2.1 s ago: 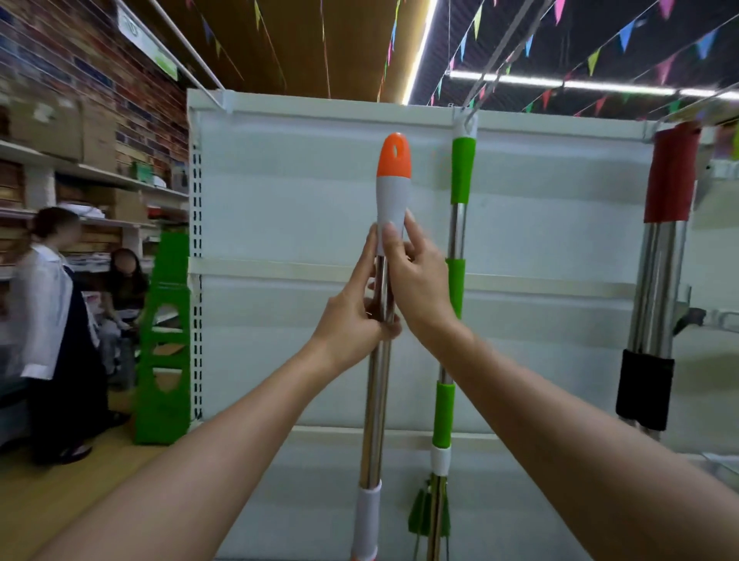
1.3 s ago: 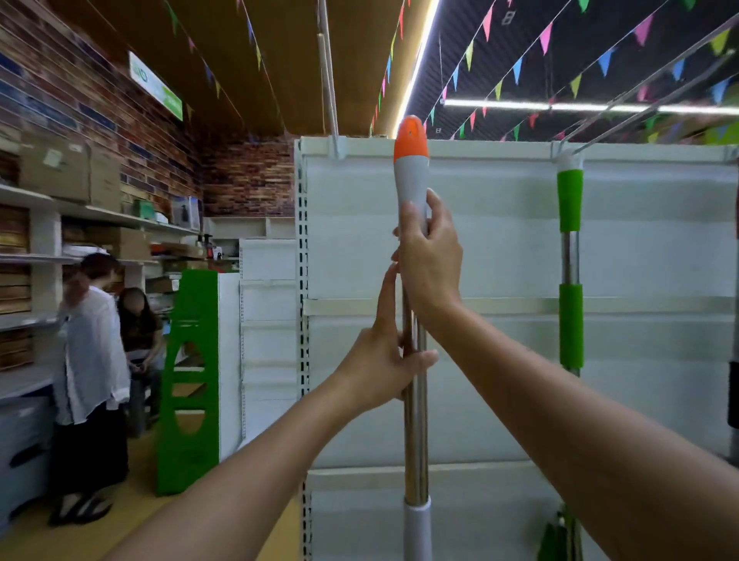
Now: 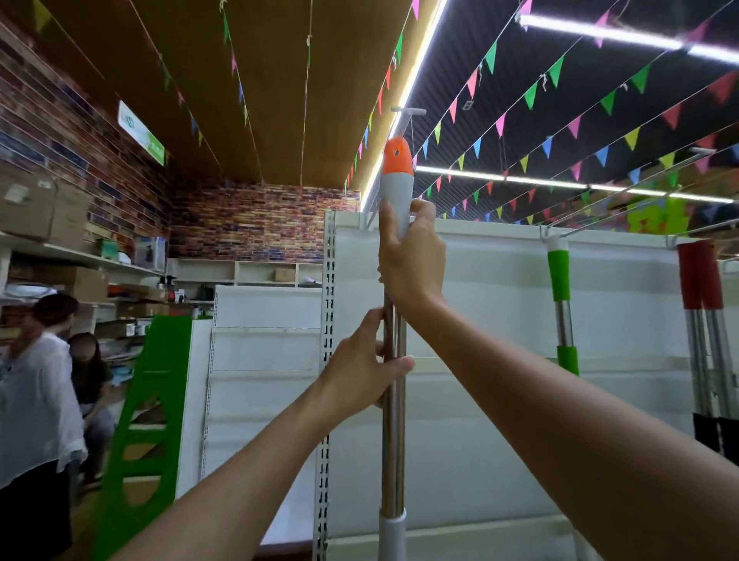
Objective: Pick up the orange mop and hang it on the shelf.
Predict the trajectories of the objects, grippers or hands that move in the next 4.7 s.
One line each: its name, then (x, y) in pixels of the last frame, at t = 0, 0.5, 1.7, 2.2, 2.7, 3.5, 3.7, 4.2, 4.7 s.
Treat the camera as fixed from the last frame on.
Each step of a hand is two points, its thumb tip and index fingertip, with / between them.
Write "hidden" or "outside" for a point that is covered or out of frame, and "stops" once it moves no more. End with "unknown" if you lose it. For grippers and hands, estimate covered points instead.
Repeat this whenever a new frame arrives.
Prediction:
orange mop: (394, 382) (398, 389) (379, 395) (372, 387) (366, 380) (365, 407) (367, 434) (368, 453) (368, 453)
left hand: (415, 356)/(399, 305) (416, 358)/(401, 310) (393, 368)/(369, 299) (377, 373)/(363, 315) (370, 367)/(358, 317) (365, 381)/(355, 333) (366, 392)/(360, 347) (382, 439)/(360, 374) outside/(599, 504)
right hand: (383, 198)/(401, 203) (389, 209)/(400, 218) (376, 293)/(392, 237) (374, 326)/(379, 268) (366, 337)/(371, 279) (366, 345)/(374, 294) (367, 381)/(372, 322) (389, 423)/(413, 361) outside

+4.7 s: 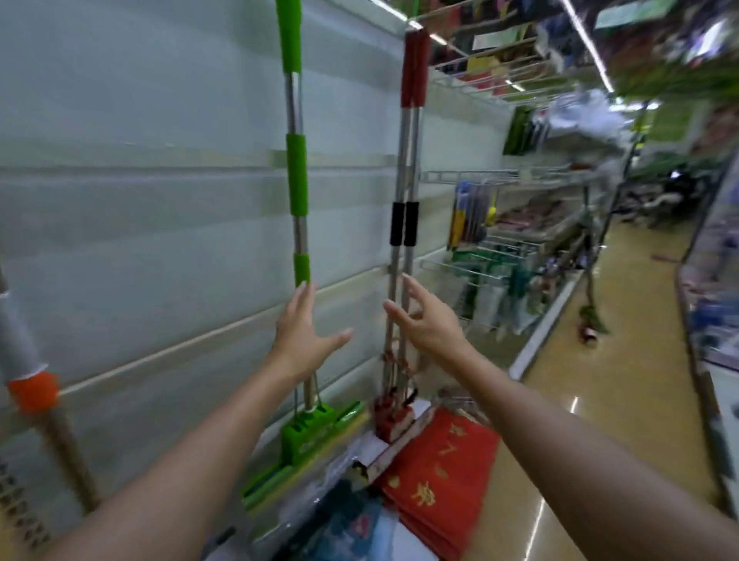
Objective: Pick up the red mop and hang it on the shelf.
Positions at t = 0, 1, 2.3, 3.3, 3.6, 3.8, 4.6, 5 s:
red mop: (590, 278) (590, 278) (590, 278) (590, 278) (590, 278) (590, 278) (550, 246) (546, 247)
left hand: (350, 329)/(312, 277) (631, 320)/(615, 298) (652, 235)/(636, 222) (648, 214)/(631, 205) (637, 213)/(621, 205) (625, 213)/(608, 208) (596, 210)/(582, 208) (592, 209)/(584, 206)
right hand: (384, 302)/(405, 271) (697, 323)/(703, 315) (665, 236)/(668, 230) (648, 217)/(647, 213) (639, 211)/(636, 208) (626, 210)/(622, 206) (591, 201)/(586, 197) (590, 198)/(583, 195)

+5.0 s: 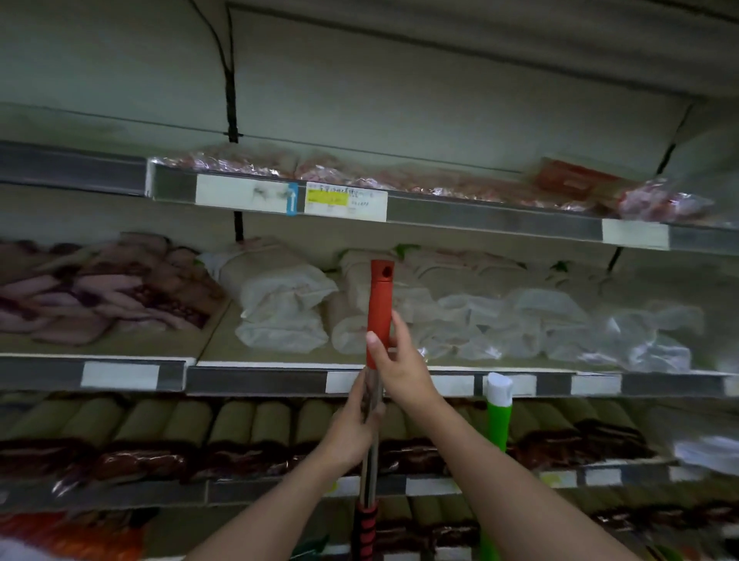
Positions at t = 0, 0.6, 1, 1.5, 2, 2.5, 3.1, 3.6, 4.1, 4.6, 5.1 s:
red mop: (372, 422) (348, 433) (282, 439) (184, 460) (93, 484) outside outside outside hidden hidden hidden
left hand: (390, 397)/(372, 358) (377, 495)/(368, 439) (281, 521)/(270, 445) outside/(84, 486) outside outside unknown
right hand: (367, 331)/(384, 304) (352, 370)/(364, 324) (215, 380)/(243, 312) outside/(9, 314) outside unknown

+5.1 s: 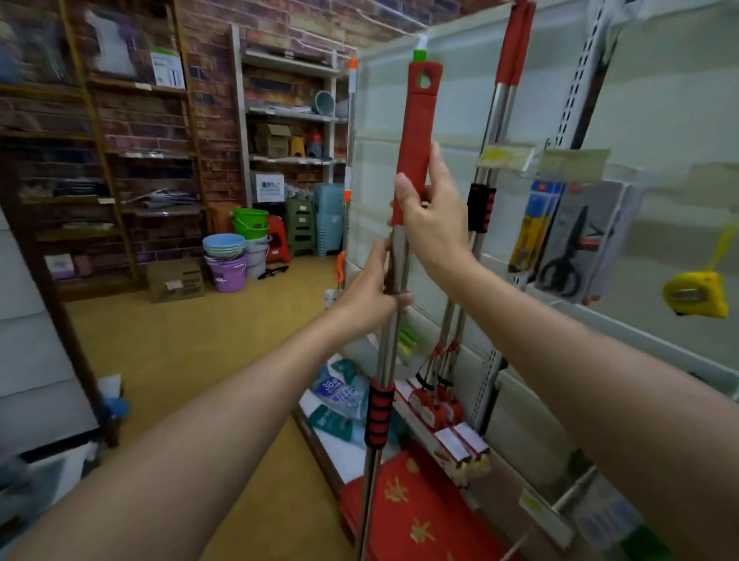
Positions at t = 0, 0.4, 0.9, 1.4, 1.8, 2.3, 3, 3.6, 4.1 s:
red mop: (390, 324) (351, 272) (356, 231) (396, 197) (400, 172) (412, 156) (437, 121) (437, 119) (455, 132)
left hand: (415, 291)/(407, 243) (357, 256)/(353, 224) (353, 262)/(348, 201) (385, 234)/(398, 194) (402, 164)/(403, 141) (419, 137)/(420, 106) (444, 116)/(443, 85) (447, 107)/(444, 77) (463, 118)/(467, 90)
right hand: (399, 173)/(429, 135) (337, 164)/(360, 137) (346, 138)/(373, 116) (390, 101)/(415, 78) (400, 76)/(414, 55) (410, 60)/(426, 40) (438, 38)/(453, 17) (441, 24)/outside (458, 43)/(480, 16)

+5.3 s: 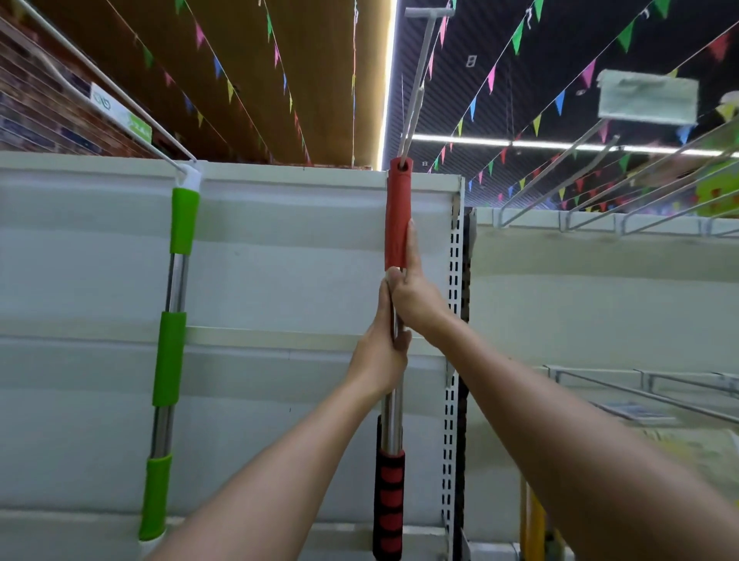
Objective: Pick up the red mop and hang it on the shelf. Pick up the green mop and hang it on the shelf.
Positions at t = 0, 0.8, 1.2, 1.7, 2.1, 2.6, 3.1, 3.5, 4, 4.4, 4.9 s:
red mop: (394, 370) (390, 484) hidden hidden hidden hidden hidden hidden hidden hidden hidden
left hand: (406, 323)/(383, 271) (415, 403)/(386, 337) outside unknown
right hand: (394, 265)/(415, 215) (403, 363)/(423, 318) outside unknown

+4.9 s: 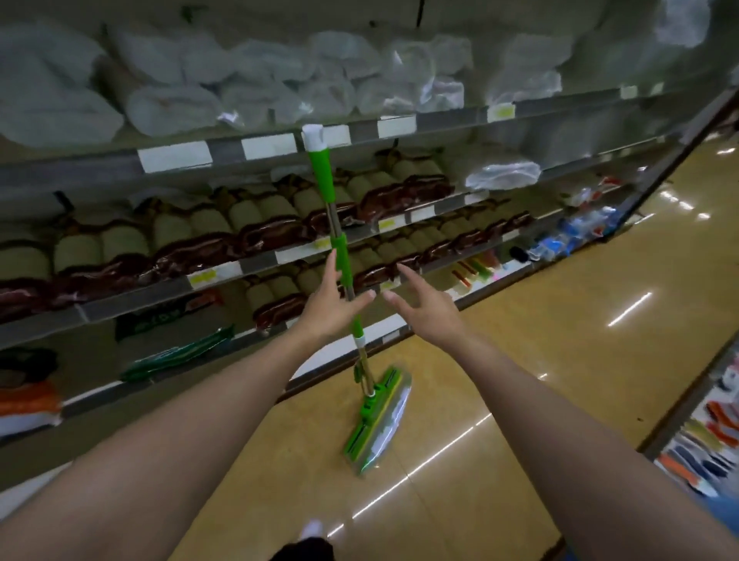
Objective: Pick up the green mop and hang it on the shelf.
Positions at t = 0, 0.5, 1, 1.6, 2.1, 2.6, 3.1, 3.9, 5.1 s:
green mop: (350, 295) (346, 291) (332, 286) (328, 290) (292, 288) (80, 314) outside hidden hidden
left hand: (377, 288)/(332, 245) (362, 244)/(323, 217) (354, 231)/(326, 214) (355, 251)/(334, 241) (326, 250)/(289, 220) (134, 282)/outside unknown
right hand: (384, 291)/(399, 260) (354, 223)/(360, 202) (333, 207)/(325, 191) (331, 202)/(329, 212) (296, 174)/(296, 189) outside unknown

